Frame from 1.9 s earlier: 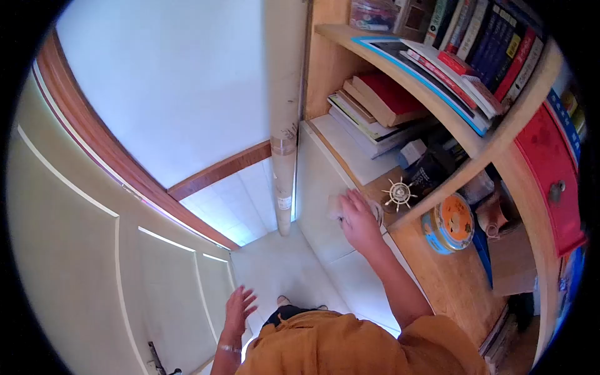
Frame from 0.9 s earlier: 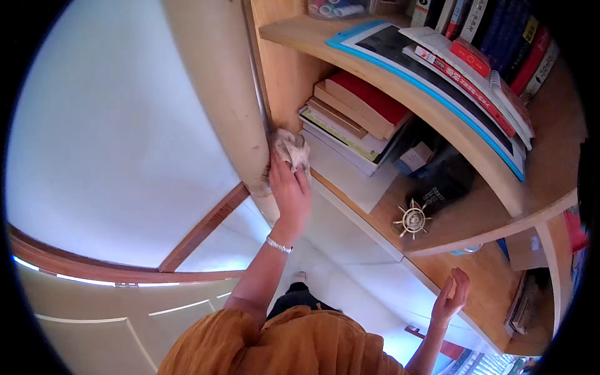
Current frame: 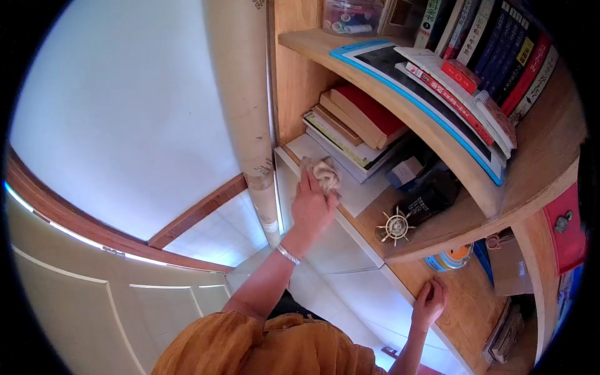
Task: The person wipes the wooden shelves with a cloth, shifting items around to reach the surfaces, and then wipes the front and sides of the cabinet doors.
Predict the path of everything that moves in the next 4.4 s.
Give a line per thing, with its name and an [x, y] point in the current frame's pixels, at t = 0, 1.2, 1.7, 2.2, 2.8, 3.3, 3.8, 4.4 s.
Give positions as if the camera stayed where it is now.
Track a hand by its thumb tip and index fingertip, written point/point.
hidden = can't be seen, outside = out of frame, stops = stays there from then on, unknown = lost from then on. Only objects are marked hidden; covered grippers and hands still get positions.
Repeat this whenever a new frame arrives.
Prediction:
beige cleaning cloth: [322, 175] [373, 215] [377, 186] [368, 199] [371, 178] [453, 143] [324, 17] [342, 31]
left hand: [333, 195]/[309, 172] [366, 230]/[374, 205] [380, 197]/[384, 193] [359, 219]/[371, 210] [353, 209]/[373, 177] [420, 174]/[453, 152] [314, 23]/[320, 10] [332, 27]/[329, 31]

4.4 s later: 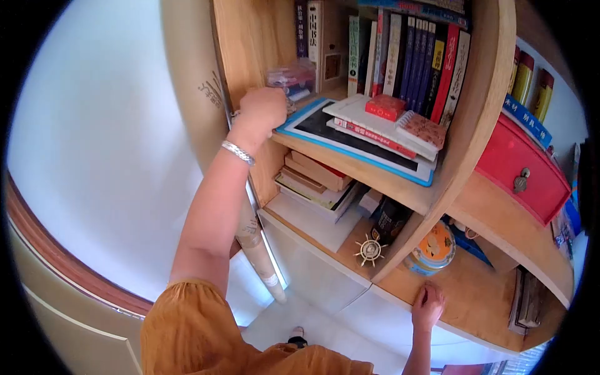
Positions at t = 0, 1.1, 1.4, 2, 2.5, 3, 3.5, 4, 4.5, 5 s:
beige cleaning cloth: [284, 105] [297, 233] [310, 253] [341, 281] [359, 291] [300, 256] [358, 288] [287, 239] [299, 263] [344, 298]
left hand: [276, 105]/[274, 108] [290, 240]/[286, 224] [324, 269]/[313, 254] [343, 286]/[338, 271] [364, 310]/[364, 300] [308, 258]/[302, 250] [362, 304]/[360, 291] [278, 229]/[267, 219] [276, 245]/[277, 239] [335, 277]/[350, 280]

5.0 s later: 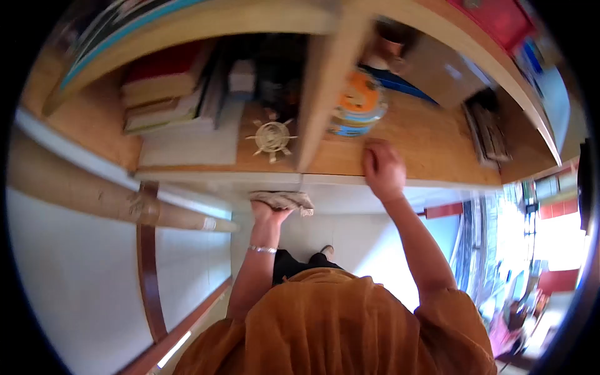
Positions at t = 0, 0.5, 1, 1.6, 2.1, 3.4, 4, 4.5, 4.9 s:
beige cleaning cloth: [281, 201] [321, 228] [403, 244] [468, 263] [470, 293] [472, 312] [478, 290] [471, 287] [474, 295]
left hand: [257, 184]/[275, 177] [310, 204]/[328, 210] [415, 242]/[409, 229] [464, 266]/[470, 248] [476, 288]/[478, 280] [462, 301]/[467, 291] [486, 283]/[485, 280] [490, 281]/[483, 285] [494, 290]/[490, 292]
right hand: [369, 154]/[368, 149] [386, 171]/[390, 166] [418, 255]/[418, 248] [458, 283]/[470, 269] [468, 309]/[463, 304] [487, 317]/[483, 308] [467, 311]/[468, 307] [465, 301]/[476, 296] [473, 292]/[466, 284]

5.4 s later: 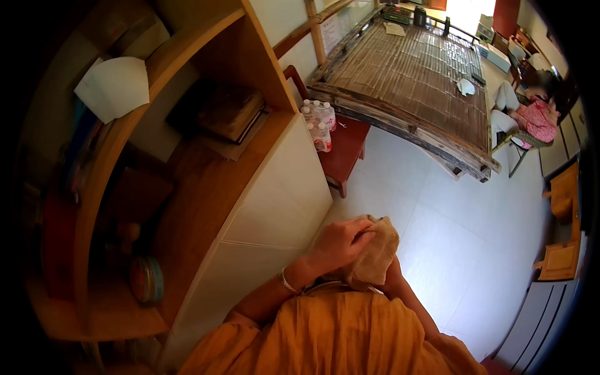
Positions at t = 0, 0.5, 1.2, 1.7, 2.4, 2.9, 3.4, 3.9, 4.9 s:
beige cleaning cloth: [375, 251] [373, 237] [297, 174] [249, 250] [305, 140] [309, 145] [316, 178] [306, 138] [319, 167]
left hand: [371, 237]/[372, 227] [250, 232]/[240, 221] [217, 254]/[196, 248] [212, 258]/[198, 249] [210, 260]/[195, 256] [194, 265]/[182, 259] [181, 264]/[170, 262] [186, 261]/[177, 257] [191, 259]/[180, 257]
right hand: [382, 238]/[365, 233] [390, 222]/[367, 220] [284, 185]/[284, 179] [242, 263]/[230, 249] [290, 160]/[281, 140] [295, 155]/[290, 141] [305, 187]/[299, 177] [298, 150]/[296, 139] [307, 170]/[302, 158]

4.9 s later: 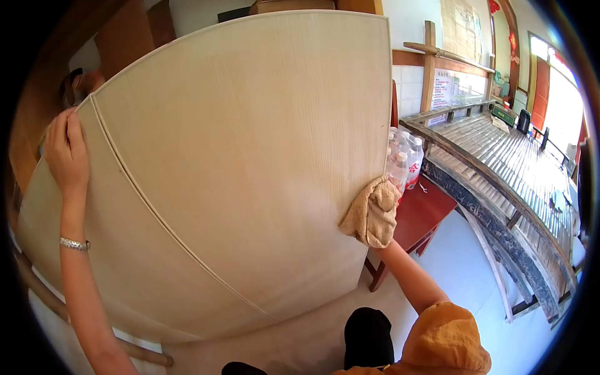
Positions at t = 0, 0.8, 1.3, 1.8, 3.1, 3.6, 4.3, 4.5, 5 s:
beige cleaning cloth: [373, 213] [349, 227] [356, 203] [343, 260] [271, 285] [167, 182] [186, 232] [177, 206] [159, 190]
left hand: [71, 116]/[73, 109] [68, 117]/[67, 107] [69, 114]/[68, 106] [68, 116]/[68, 107] [77, 110]/[75, 117] [68, 113]/[72, 121] [77, 112]/[82, 112] [80, 113]/[82, 107] [83, 113]/[83, 102]
right hand: [354, 205]/[356, 187] [324, 234]/[328, 214] [327, 206]/[335, 177] [323, 266]/[323, 245] [255, 285]/[249, 277] [181, 203]/[163, 174] [193, 243]/[171, 224] [183, 224]/[163, 201] [163, 207]/[142, 174]

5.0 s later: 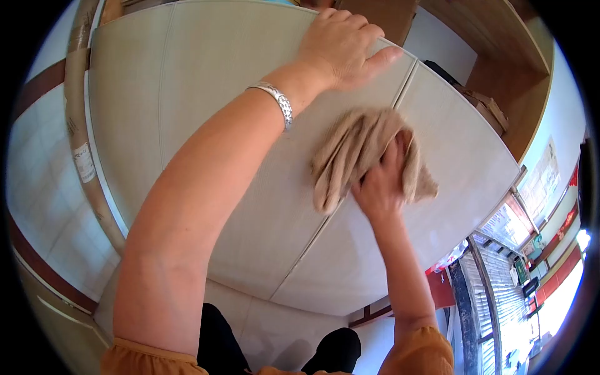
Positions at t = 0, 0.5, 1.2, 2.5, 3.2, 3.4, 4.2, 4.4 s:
beige cleaning cloth: [367, 152] [375, 131] [396, 223] [232, 92] [286, 163] [265, 243] [328, 167] [353, 160]
left hand: [395, 55]/[373, 35] [393, 54]/[374, 33] [388, 134]/[388, 75] [234, 81]/[226, 22] [311, 188]/[321, 152] [283, 257]/[289, 245] [368, 86]/[356, 28] [386, 95]/[380, 45]
right hand: [351, 163]/[367, 130] [352, 152]/[373, 118] [418, 211]/[402, 191] [460, 78]/[461, 88] [455, 88]/[459, 80] [450, 87]/[456, 80] [443, 67]/[451, 86] [430, 79]/[437, 81]

